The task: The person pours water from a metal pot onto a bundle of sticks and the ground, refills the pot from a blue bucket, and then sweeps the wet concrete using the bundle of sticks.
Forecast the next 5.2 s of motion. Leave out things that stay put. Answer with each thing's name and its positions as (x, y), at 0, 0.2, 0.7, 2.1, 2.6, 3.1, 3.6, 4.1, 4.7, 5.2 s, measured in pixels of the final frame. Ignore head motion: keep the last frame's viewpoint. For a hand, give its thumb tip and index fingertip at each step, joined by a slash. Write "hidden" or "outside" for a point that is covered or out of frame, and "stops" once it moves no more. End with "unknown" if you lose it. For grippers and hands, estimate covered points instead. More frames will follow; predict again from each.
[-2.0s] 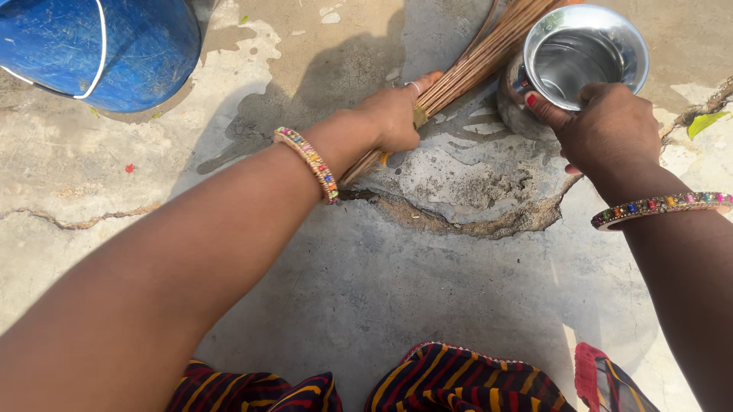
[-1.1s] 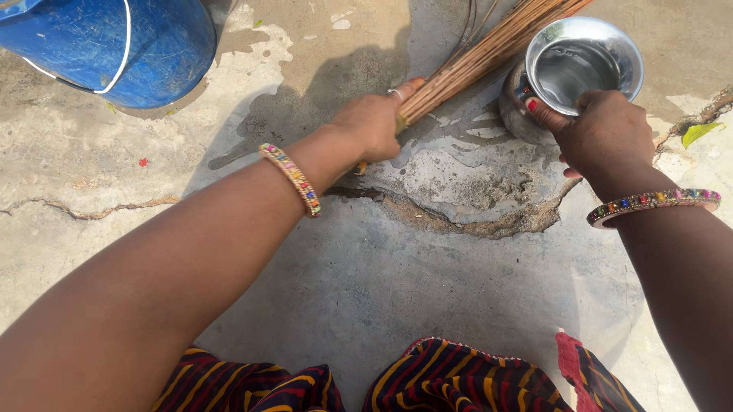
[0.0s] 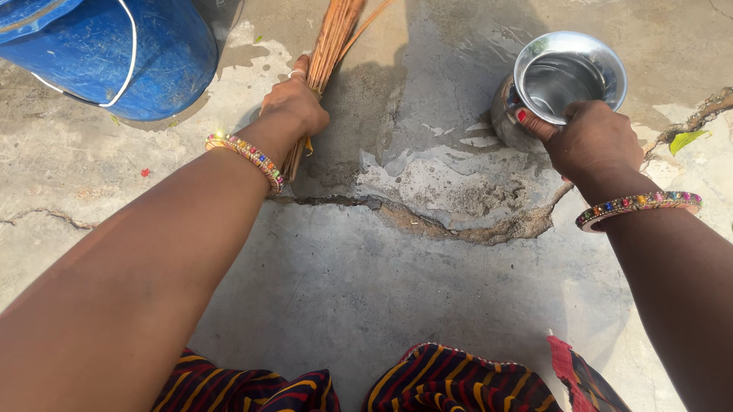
bundle of sticks (broom): (336, 34) (382, 41) (388, 36) outside outside outside outside outside outside outside
shiny metal pot: (557, 90) (557, 92) (557, 89) (334, 82) outside outside outside outside outside outside
left hand: (320, 120)/(312, 53) (363, 130)/(350, 65) (333, 117)/(348, 52) outside outside outside outside outside/(12, 234) outside outside
right hand: (516, 121)/(560, 125) (517, 123)/(562, 123) (516, 120)/(557, 130) (353, 120)/(372, 111) outside outside outside outside outside outside

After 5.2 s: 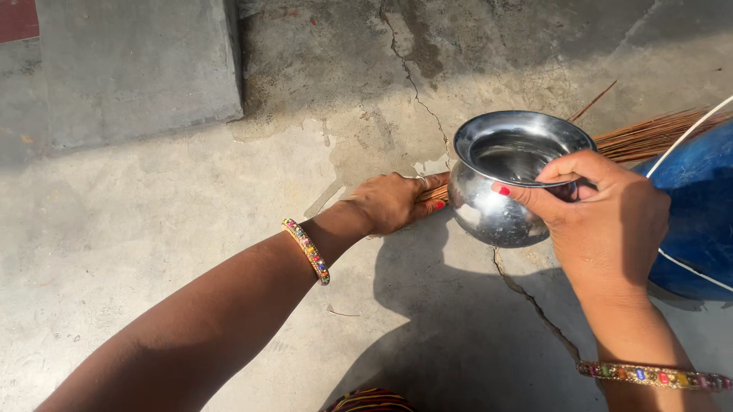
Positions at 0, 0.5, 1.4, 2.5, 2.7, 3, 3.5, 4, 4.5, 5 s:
bundle of sticks (broom): (601, 147) (357, 63) (374, 79) (465, 147) (450, 214) (396, 120) (453, 220) (371, 99) (603, 158) (474, 221)
shiny metal pot: (513, 179) (440, 183) (482, 197) (531, 198) (528, 185) (526, 194) (529, 190) (547, 205) (525, 201) (578, 208)
left hand: (435, 211)/(445, 177) (349, 122)/(333, 100) (363, 133)/(347, 110) (433, 187)/(428, 159) (435, 234)/(442, 199) (374, 165)/(361, 139) (442, 236)/(444, 207) (365, 133)/(352, 113) (454, 232)/(452, 203) (490, 213)/(491, 196)
right hand: (509, 189)/(541, 185) (443, 188)/(462, 185) (480, 202)/(502, 199) (528, 199)/(559, 200) (520, 183)/(554, 185) (520, 192)/(551, 192) (525, 190)/(555, 187) (542, 210)/(571, 213) (520, 202)/(550, 202) (573, 223)/(607, 225)

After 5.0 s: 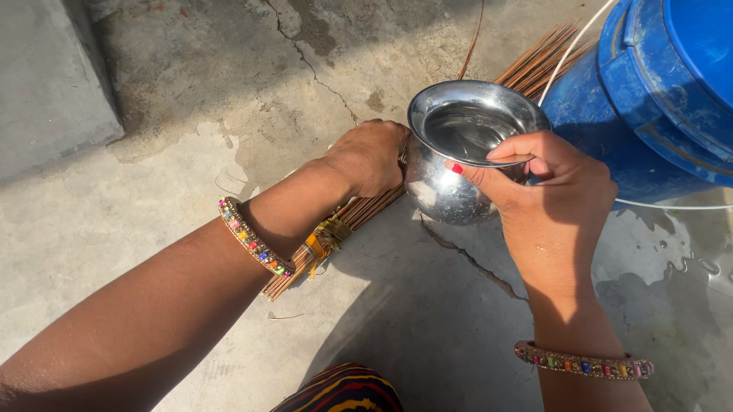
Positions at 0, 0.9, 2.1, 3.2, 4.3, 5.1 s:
bundle of sticks (broom): (395, 187) (561, 57) (561, 57) (377, 172) (406, 158) (391, 146)
shiny metal pot: (467, 152) outside outside (582, 32) (602, 138) (528, 101)
blue plastic bucket: (653, 97) outside outside outside stops
left hand: (404, 176)/(404, 159) (685, 53)/(646, 91) outside (412, 132)/(373, 110) (442, 221)/(433, 219) (400, 186)/(427, 135)
right hand: (466, 168)/(495, 162) outside (563, 3)/(591, 7) (520, 48)/(553, 43) (588, 153)/(602, 152) (468, 110)/(549, 56)

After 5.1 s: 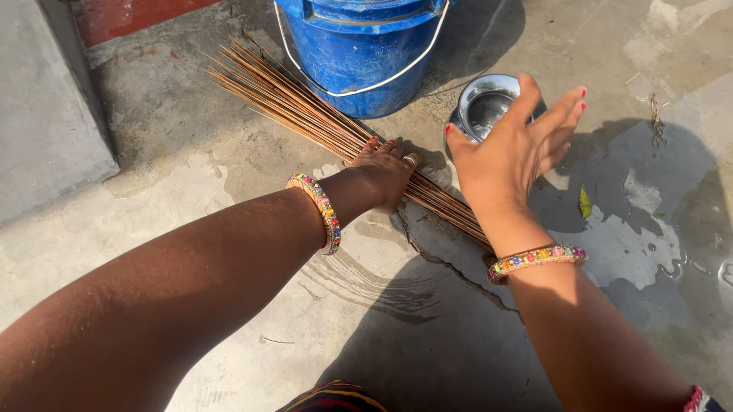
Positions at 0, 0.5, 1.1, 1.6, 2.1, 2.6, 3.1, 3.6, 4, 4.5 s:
bundle of sticks (broom): (384, 166) (361, 164) (377, 73) (609, 37) (502, 49) (621, 93) outside outside outside outside
shiny metal pot: (487, 117) (487, 117) (487, 117) (487, 117) (487, 117) (575, 169) outside (624, 377) outside outside
left hand: (393, 204)/(416, 154) (386, 193)/(405, 166) (391, 107)/(400, 91) (584, 17)/outside (508, 99)/(468, 116) (546, 125)/(491, 134) (664, 253)/(577, 240) (414, 350)/(419, 273) (325, 337)/(334, 283) (355, 355)/(348, 285)

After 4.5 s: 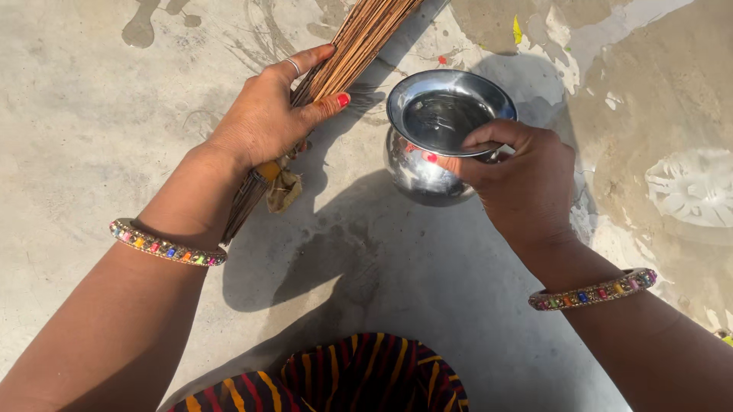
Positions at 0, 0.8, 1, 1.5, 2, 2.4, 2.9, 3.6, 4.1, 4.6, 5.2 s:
bundle of sticks (broom): (355, 46) (306, 154) (426, 193) (425, 109) (519, 231) (442, 134) (540, 224) (497, 197) (429, 152) (492, 221) (507, 242)
shiny metal pot: (443, 137) (350, 100) (434, 119) (567, 263) (591, 265) (584, 255) stops
left hand: (343, 125)/(329, 61) (280, 179)/(281, 155) (400, 199)/(393, 189) (388, 139)/(391, 119) (461, 239)/(466, 219) (403, 163)/(405, 141) (484, 244)/(488, 225) (465, 218)/(465, 195) (408, 166)/(404, 143) (442, 236)/(444, 212) (458, 260)/(457, 238)
right hand: (451, 165)/(469, 156) (389, 53)/(381, 92) (475, 96)/(466, 127) (550, 290)/(575, 281) (569, 279)/(591, 289) (553, 271)/(574, 288) (548, 274)/(575, 284) stops

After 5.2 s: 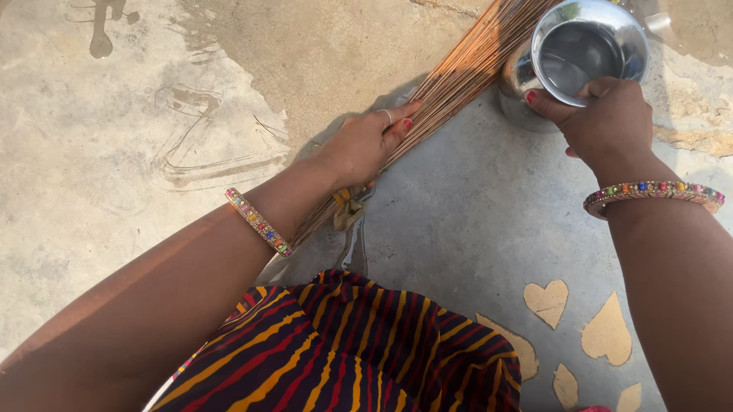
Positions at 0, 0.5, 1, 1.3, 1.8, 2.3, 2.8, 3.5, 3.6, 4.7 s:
bundle of sticks (broom): (452, 82) (404, 58) (354, 34) (380, 32) (401, 61) (365, 77) (410, 47) (422, 55) (424, 57) (215, 156)
shiny metal pot: (572, 66) (572, 64) (572, 64) (570, 66) (563, 75) (347, 6) (150, 43) outside outside (76, 93)
left hand: (405, 122)/(411, 106) (378, 98)/(380, 77) (328, 78)/(326, 58) (358, 91)/(356, 67) (344, 121)/(357, 90) (338, 102)/outside (188, 94)/(125, 68) (164, 19)/outside (161, 14)/outside (91, 91)/(68, 61)
right hand: (526, 106)/(572, 108) (525, 103)/(568, 110) (524, 105)/(574, 105) (522, 105)/(570, 105) (520, 110)/(563, 114) (366, 71)/(385, 40) (305, 99)/(333, 105) (326, 123)/(357, 133) (334, 119)/(362, 126) (213, 163)/(213, 147)

